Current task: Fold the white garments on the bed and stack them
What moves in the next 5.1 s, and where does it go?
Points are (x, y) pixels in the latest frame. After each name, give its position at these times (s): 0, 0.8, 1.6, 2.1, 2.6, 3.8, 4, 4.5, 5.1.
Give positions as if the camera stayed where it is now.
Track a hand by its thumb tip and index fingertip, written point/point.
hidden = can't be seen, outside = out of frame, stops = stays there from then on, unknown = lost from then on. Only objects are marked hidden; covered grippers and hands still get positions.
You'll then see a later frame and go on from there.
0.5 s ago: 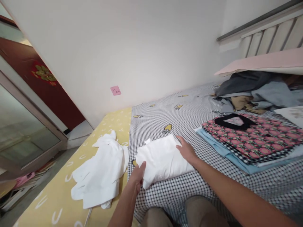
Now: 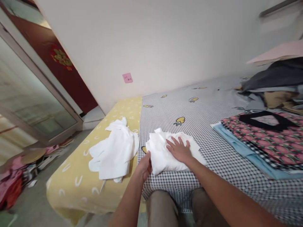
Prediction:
left hand: (150, 151)/(154, 151) (162, 172)/(159, 171) (144, 148)/(145, 142) (166, 149)/(163, 141) stops
right hand: (167, 145)/(166, 140) (168, 145)/(168, 139) (167, 144)/(166, 138) (167, 144)/(164, 138) (188, 141)/(186, 134) (190, 143)/(187, 142) (193, 143)/(189, 132) (196, 138)/(190, 133) (176, 143)/(175, 137)

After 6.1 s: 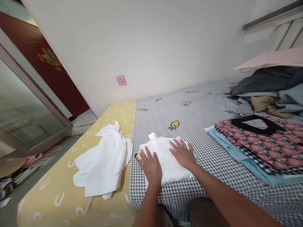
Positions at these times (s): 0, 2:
left hand: (153, 153)/(145, 147) outside
right hand: (171, 149)/(170, 142) (178, 179)/(161, 161)

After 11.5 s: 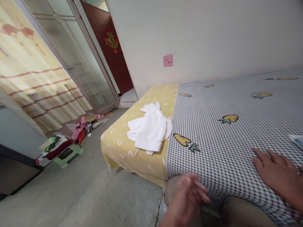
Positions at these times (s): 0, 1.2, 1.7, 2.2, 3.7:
white long-sleeved shirt: (152, 129) (152, 129) (152, 128) (202, 153) (199, 154)
left hand: (175, 177)/(178, 174) (157, 156)/(156, 154) (147, 139)/(148, 145) (229, 217)/(226, 217) (222, 204)/(231, 208)

